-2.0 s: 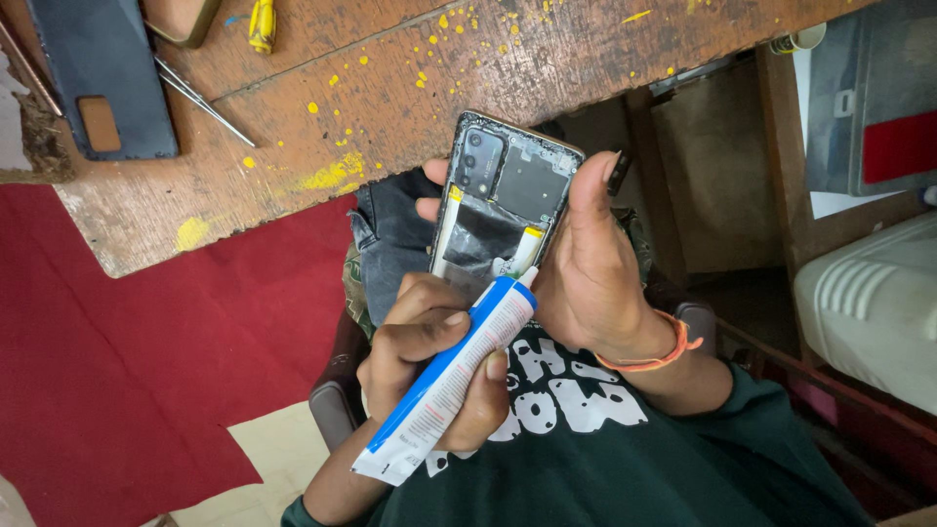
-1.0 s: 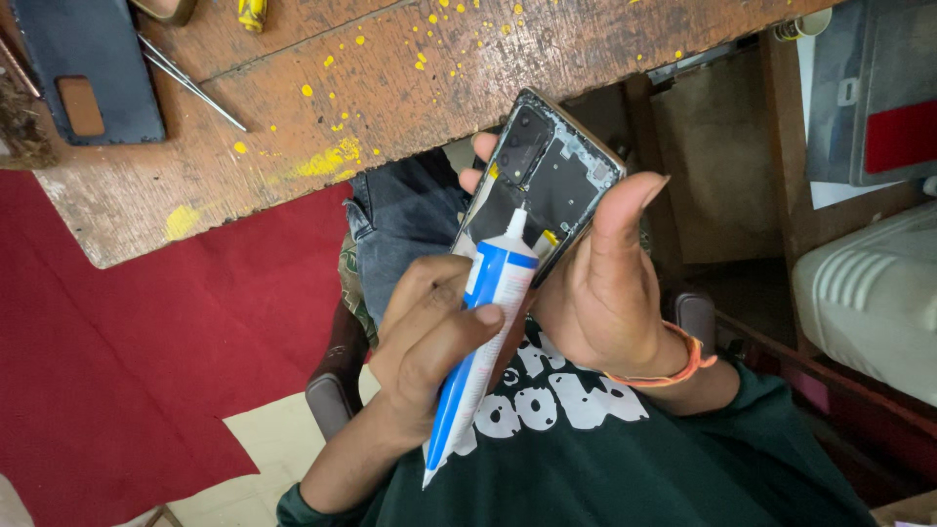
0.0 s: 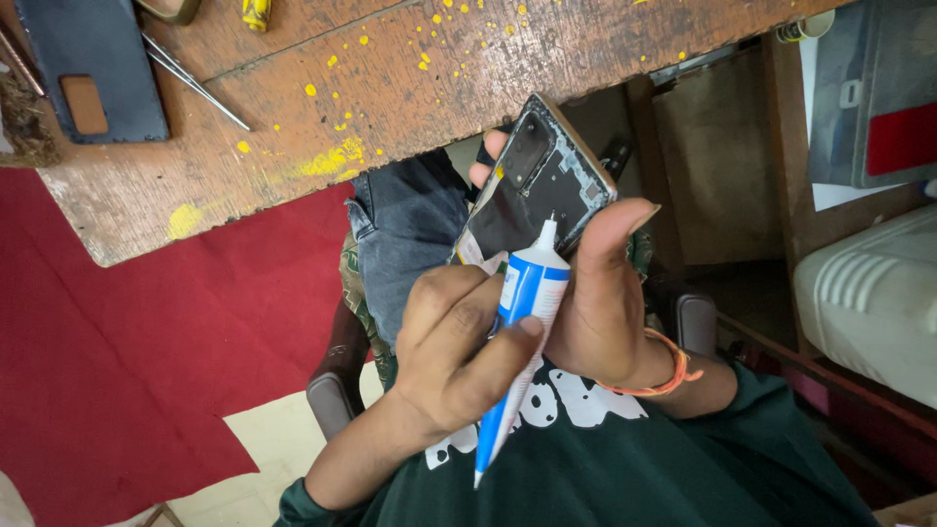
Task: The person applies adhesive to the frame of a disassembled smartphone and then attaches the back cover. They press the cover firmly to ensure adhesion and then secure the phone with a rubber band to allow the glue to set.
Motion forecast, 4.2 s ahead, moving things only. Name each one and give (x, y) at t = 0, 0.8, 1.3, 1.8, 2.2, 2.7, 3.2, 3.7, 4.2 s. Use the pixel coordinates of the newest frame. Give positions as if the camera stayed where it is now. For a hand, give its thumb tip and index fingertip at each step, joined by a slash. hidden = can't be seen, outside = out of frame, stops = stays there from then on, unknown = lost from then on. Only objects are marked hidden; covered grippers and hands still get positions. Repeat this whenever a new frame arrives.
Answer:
Oppo smartphone: (527, 212) (533, 229) (536, 238) (528, 251) (520, 259) (518, 265) (514, 266) (507, 275) (503, 279)
blue and white T-7000 glue tube: (518, 344) (396, 379) (446, 400) (445, 394) (439, 390) (434, 386) (437, 390) (427, 383) (422, 372)
left hand: (541, 331)/(526, 315) (481, 369)/(408, 307) (506, 388)/(473, 338) (502, 378)/(470, 332) (499, 370)/(466, 324) (491, 365)/(458, 314) (493, 365)/(460, 318) (485, 362)/(452, 310) (482, 351)/(444, 299)
right hand: (645, 211)/(516, 151) (669, 176)/(518, 148) (680, 165)/(507, 157) (665, 172)/(495, 167) (650, 178)/(485, 179) (647, 178)/(479, 189) (639, 180)/(478, 194) (626, 187)/(456, 223) (613, 195)/(448, 229)

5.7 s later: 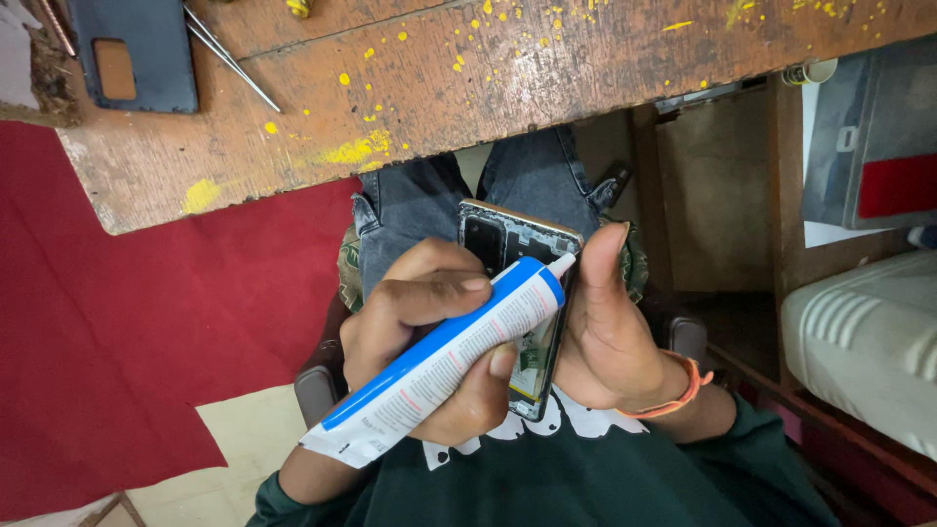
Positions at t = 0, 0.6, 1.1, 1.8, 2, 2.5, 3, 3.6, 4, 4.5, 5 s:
Oppo smartphone: (515, 310) (518, 317) (515, 320) (514, 315) (513, 317) (509, 320) stops
blue and white T-7000 glue tube: (439, 360) (406, 352) (404, 355) (370, 346) (365, 345) (362, 348) (407, 369) (425, 378) (366, 365) (337, 358) (311, 347)
left hand: (499, 341)/(466, 290) (468, 325)/(426, 275) (470, 327)/(427, 276) (432, 312)/(386, 276) (428, 316)/(384, 274) (428, 316)/(382, 276) (471, 341)/(432, 291) (483, 355)/(453, 308) (428, 330)/(384, 290) (401, 322)/(356, 288) (364, 326)/(324, 292)
right hand: (618, 234)/(482, 252) (618, 232)/(482, 247) (614, 237)/(483, 254) (618, 235)/(478, 240) (618, 235)/(477, 241) (610, 238)/(474, 248) (606, 242)/(482, 263) (605, 244)/(486, 273) (607, 244)/(469, 262) (612, 243)/(459, 263) (627, 224)/(463, 249)

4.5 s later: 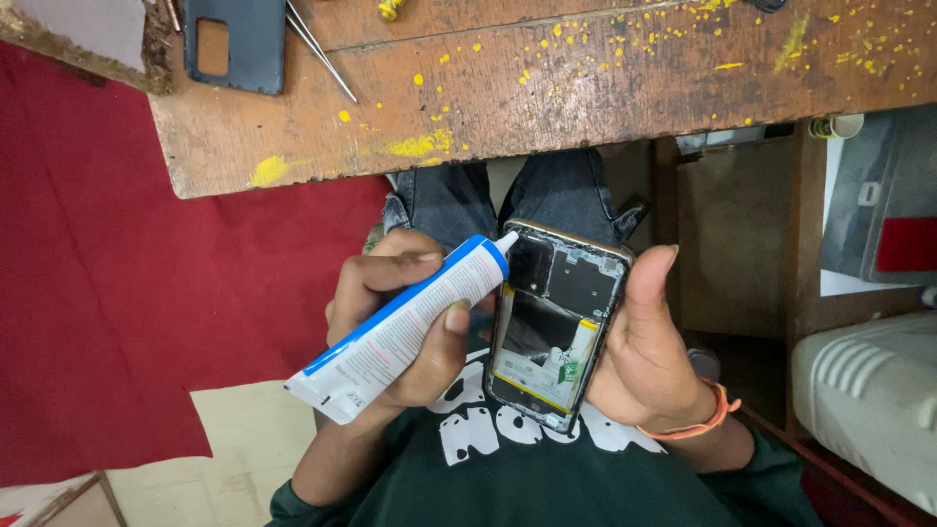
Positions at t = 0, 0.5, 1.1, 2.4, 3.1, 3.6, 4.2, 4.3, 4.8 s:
Oppo smartphone: (553, 324) (557, 320) (679, 285) (646, 259) (662, 219) (672, 208) (688, 182) (677, 177) (638, 183)
blue and white T-7000 glue tube: (401, 326) (370, 317) outside outside stops
blue phone back cover: (236, 34) (236, 34) (236, 34) outside (412, 286) (445, 297) (417, 276) (400, 269) (724, 167)
left hand: (461, 300)/(423, 264) (422, 302)/(387, 266) outside outside (423, 315)/(297, 245) (440, 318)/(437, 267) (428, 311)/(402, 249) (439, 307)/(387, 240) (706, 248)/(634, 147)
right hand: (667, 250)/(511, 256) (683, 233)/(517, 243) (832, 210)/(693, 165) (790, 166)/(654, 139) (814, 147)/(680, 110) (833, 134)/(698, 93) (855, 118)/(721, 83) (846, 116)/(706, 81) (800, 131)/(663, 71)

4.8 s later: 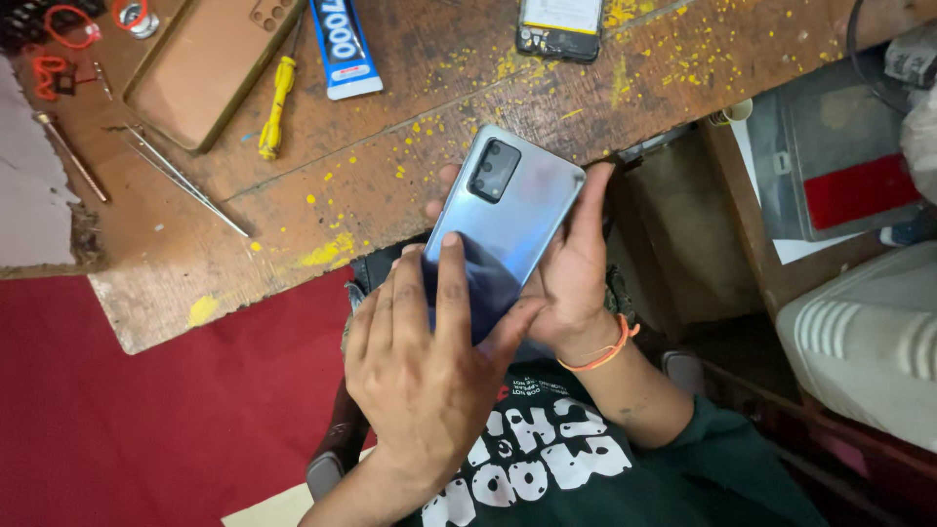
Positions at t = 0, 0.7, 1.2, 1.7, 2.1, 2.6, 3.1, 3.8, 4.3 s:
Oppo smartphone: (495, 239) (496, 236) (494, 236) (496, 239) (506, 246) (524, 308) (502, 351) (504, 350) (485, 349)
blue phone back cover: (495, 239) (496, 235) (493, 235) (495, 238) (505, 245) (520, 308) (497, 351) (500, 350) (482, 355)
left hand: (541, 291)/(444, 229) (537, 294)/(453, 232) (534, 297)/(453, 236) (531, 303)/(453, 240) (536, 302)/(461, 253) (483, 323)/(436, 263) (460, 294)/(468, 268) (455, 300)/(464, 293) (509, 325)/(512, 298)
right hand: (612, 165)/(482, 146) (610, 168)/(485, 149) (608, 173)/(484, 150) (611, 180)/(481, 157) (558, 218)/(477, 178) (554, 286)/(489, 234) (533, 337)/(482, 291) (524, 353)/(507, 321) (499, 355)/(469, 292)

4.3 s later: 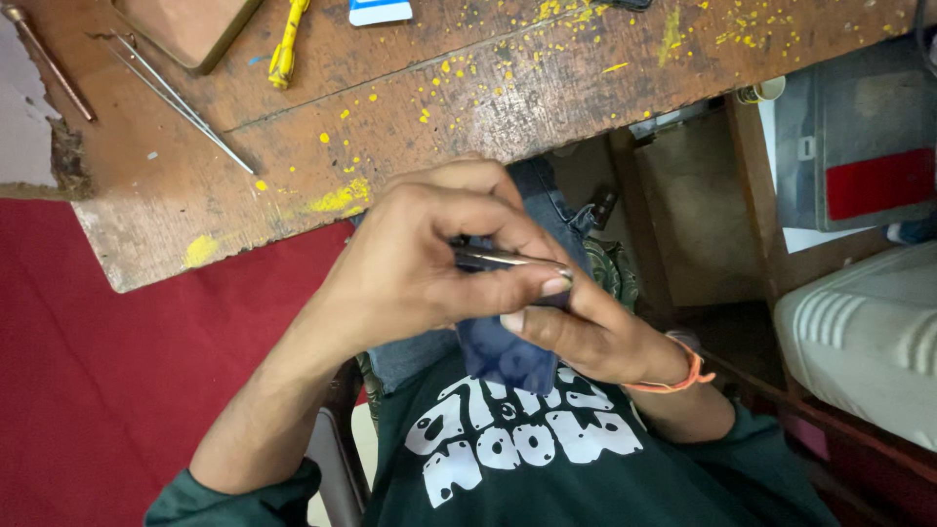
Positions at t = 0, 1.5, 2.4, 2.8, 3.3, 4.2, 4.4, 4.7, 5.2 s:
Oppo smartphone: (509, 315) (545, 202) (536, 355) (537, 373) (539, 349) (567, 377) (571, 371) (582, 364) (583, 364)
blue phone back cover: (509, 319) (545, 202) (536, 355) (537, 373) (539, 349) (567, 377) (571, 371) (582, 364) (583, 364)
left hand: (543, 288)/(548, 260) (476, 318)/(482, 285) (526, 438)/(526, 434) (539, 482)/(558, 469) (523, 439)/(530, 421) (463, 397)/(461, 401) (463, 389)/(464, 394) (485, 397)/(493, 383) (542, 412)/(563, 383)
right hand: (521, 323)/(492, 257) (572, 149)/(497, 114) (556, 283)/(486, 258) (562, 293)/(503, 267) (588, 282)/(551, 254) (650, 406)/(638, 363) (644, 406)/(639, 373) (644, 401)/(657, 373) (637, 403)/(650, 384)

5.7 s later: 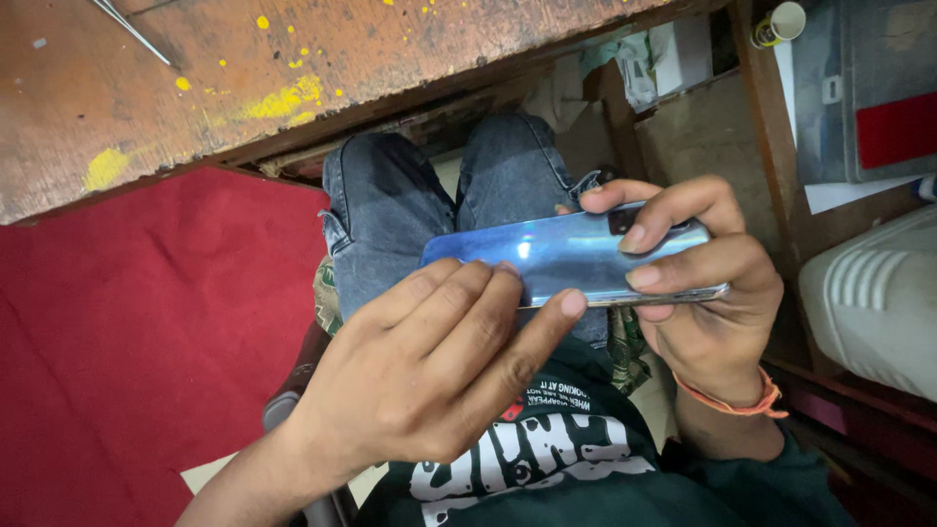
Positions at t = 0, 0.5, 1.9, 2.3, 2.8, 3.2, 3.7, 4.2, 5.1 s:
Oppo smartphone: (568, 261) (555, 265) (511, 163) outside outside outside outside outside outside
blue phone back cover: (568, 261) (555, 265) (510, 156) outside hidden hidden hidden hidden hidden
left hand: (520, 370)/(571, 290) (494, 323)/(507, 291) (351, 277)/(341, 208) outside outside outside outside unknown
right hand: (638, 299)/(649, 276) (631, 304)/(641, 281) (644, 155)/(657, 141) outside outside outside outside outside outside

